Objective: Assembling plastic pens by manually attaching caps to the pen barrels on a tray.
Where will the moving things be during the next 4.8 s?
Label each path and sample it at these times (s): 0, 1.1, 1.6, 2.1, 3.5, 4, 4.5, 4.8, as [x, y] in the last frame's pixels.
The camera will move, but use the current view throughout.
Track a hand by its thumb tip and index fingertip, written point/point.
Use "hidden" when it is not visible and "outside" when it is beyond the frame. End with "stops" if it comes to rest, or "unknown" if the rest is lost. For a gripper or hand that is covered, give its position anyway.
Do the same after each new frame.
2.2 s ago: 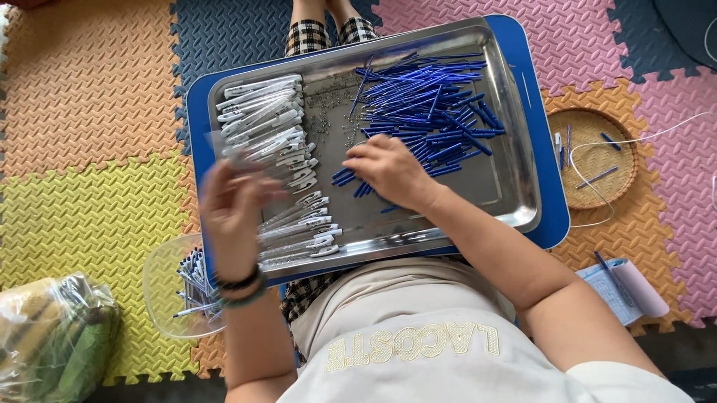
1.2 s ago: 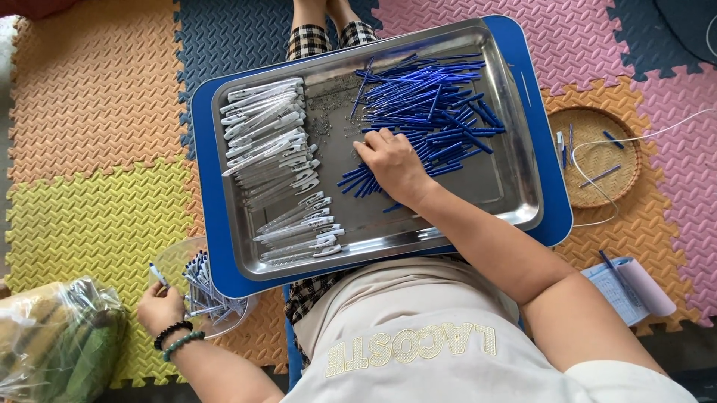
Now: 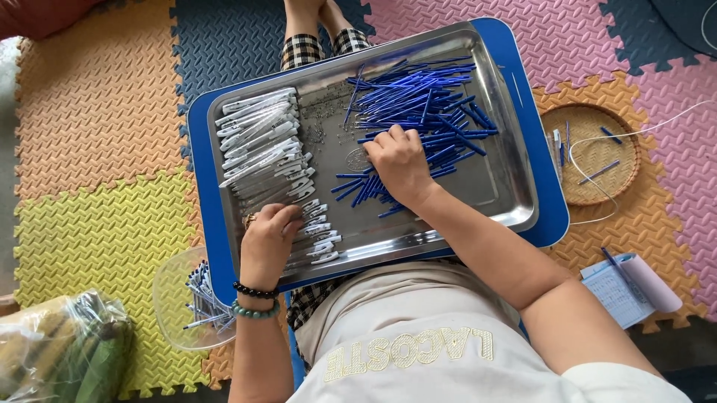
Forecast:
thin blue ink refill: hidden hidden hidden hidden [384, 155] [402, 123] [389, 129] [370, 140]
left hand: [300, 221]/[297, 207] [369, 173]/[362, 146] [370, 176]/[364, 151] [357, 163]/[345, 133] [359, 170]/[354, 145] [373, 179]/[373, 153] [376, 183]/[378, 158] [367, 178]/[369, 155]
right hand: [368, 154]/[369, 148] [369, 141]/[371, 131] [369, 146]/[372, 137] [391, 118]/[389, 119] [378, 162]/[373, 147] [413, 106]/[425, 83] [392, 120]/[404, 93] [371, 147]/[371, 129]

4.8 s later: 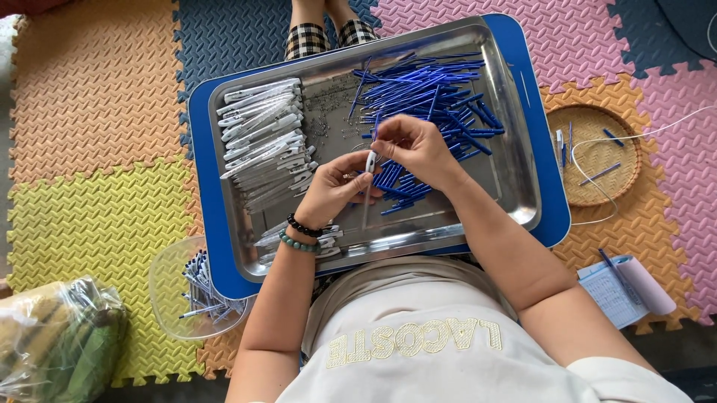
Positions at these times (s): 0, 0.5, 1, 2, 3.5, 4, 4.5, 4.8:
left hand: [369, 174]/[372, 152] [368, 172]/[371, 152] [355, 160]/[352, 131] [372, 173]/[372, 146] [369, 178]/[375, 161] [368, 176]/[375, 162] [367, 172]/[371, 160] [362, 167]/[367, 155]
right hand: [375, 143]/[375, 125] [375, 145]/[372, 133] [395, 148]/[397, 143] [381, 139]/[382, 139] [390, 127]/[387, 126] [387, 133]/[383, 130] stops

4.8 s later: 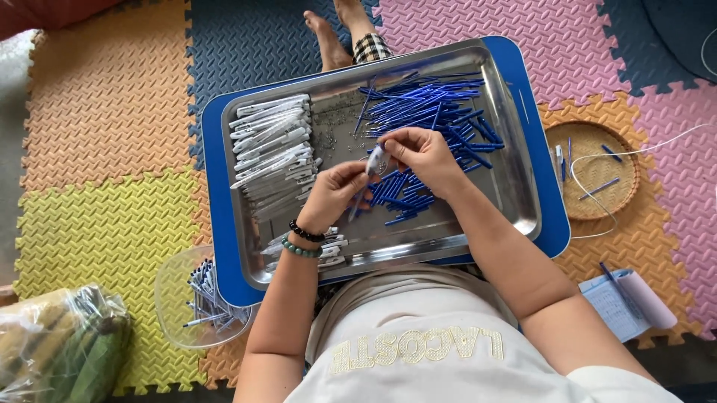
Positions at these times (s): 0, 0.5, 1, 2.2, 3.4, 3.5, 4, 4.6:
white and clear pen barrel: [365, 181] [146, 235] hidden hidden hidden hidden hidden hidden
white and clear pen barrel: hidden hidden hidden [370, 182] [364, 187] [363, 186] [370, 189] [377, 200]
left hand: [364, 173]/[369, 162] [157, 253]/[149, 239] [180, 303]/[171, 299] [374, 180]/[372, 149] [362, 171]/[359, 142] [357, 168]/[355, 140] [368, 175]/[365, 145] [378, 189]/[383, 159]
right hand: [387, 145]/[381, 140] [375, 153]/[381, 156] [376, 157]/[381, 157] [382, 136]/[385, 124] [418, 96]/[421, 91] [421, 94]/[424, 92] [408, 95]/[407, 85] [401, 102]/[405, 91]

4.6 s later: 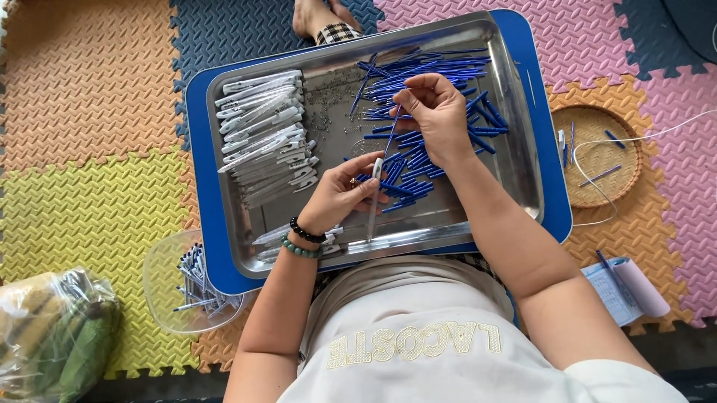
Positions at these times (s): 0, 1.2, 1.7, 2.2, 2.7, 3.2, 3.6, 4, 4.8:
white and clear pen barrel: [374, 195] [365, 181] [367, 185] [367, 184] [366, 184] [370, 191] [371, 190] [371, 189] [373, 174]
left hand: [376, 183]/[381, 153] [361, 167]/[345, 124] [363, 170]/[358, 139] [366, 171]/[361, 141] [363, 171]/[363, 148] [371, 177]/[371, 150] [373, 178]/[373, 156] [369, 176]/[372, 159] [369, 178]/[373, 163]
right hand: [402, 94]/[406, 82] [370, 139]/[376, 137] [371, 146]/[377, 140] [376, 133]/[372, 121] [371, 156]/[369, 148] [376, 138]/[380, 113] [374, 139]/[376, 112] [376, 136]/[375, 118] [393, 117]/[390, 117]

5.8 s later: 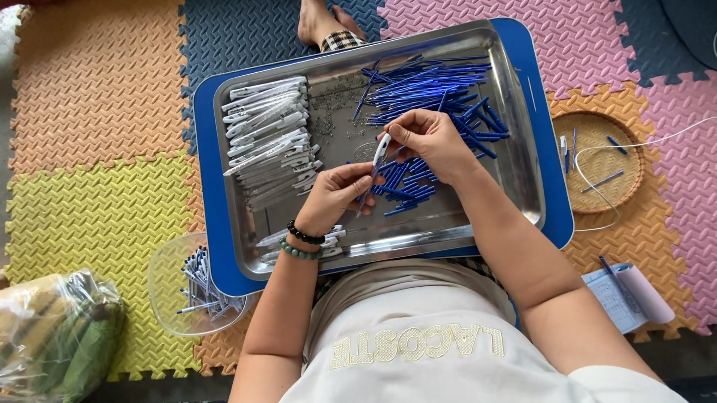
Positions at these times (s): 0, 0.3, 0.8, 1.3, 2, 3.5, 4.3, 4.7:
white and clear pen barrel: [373, 172] [315, 159] hidden hidden hidden hidden hidden hidden
white and clear pen barrel: hidden hidden hidden hidden [309, 241] [377, 185] [363, 174] [364, 175]
bunch of white pen barrels: [280, 240] [280, 240] [280, 240] [304, 236] [301, 208] [286, 214] stops
left hand: [368, 179]/[374, 165] [314, 177]/[313, 156] [181, 315]/[180, 315] [301, 251]/[306, 222] [291, 206]/[287, 191] [380, 179]/[370, 148] [363, 165]/[347, 133] [365, 166]/[351, 132]
right hand: [393, 128]/[389, 128] [383, 140]/[384, 137] [383, 155]/[387, 160] [378, 153]/[381, 150] [378, 147]/[371, 140] [377, 145]/[378, 132] [417, 102]/[412, 102] [414, 114]/[416, 113]

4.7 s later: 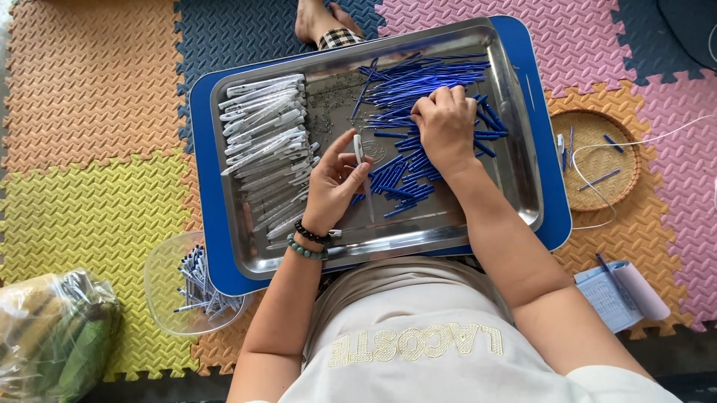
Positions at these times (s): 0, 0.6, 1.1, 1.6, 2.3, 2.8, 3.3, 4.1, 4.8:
white and clear pen barrel: [364, 174] [366, 181] [372, 192] [369, 187] [363, 176] [372, 184] [363, 175] [376, 185] [377, 185]
left hand: [365, 165]/[352, 131] [368, 172]/[360, 137] [376, 185]/[376, 148] [372, 179]/[365, 140] [362, 168]/[337, 123] [377, 178]/[367, 139] [365, 166]/[350, 129] [381, 180]/[378, 148] [381, 180]/[380, 152]
right hand: [414, 112]/[417, 112] [386, 120]/[383, 120] [388, 125]/[386, 128] [386, 137]/[374, 135] [384, 143]/[390, 140] [386, 140]/[389, 144] [389, 151]/[379, 121] [395, 128]/[396, 105] [389, 130]/[388, 123]

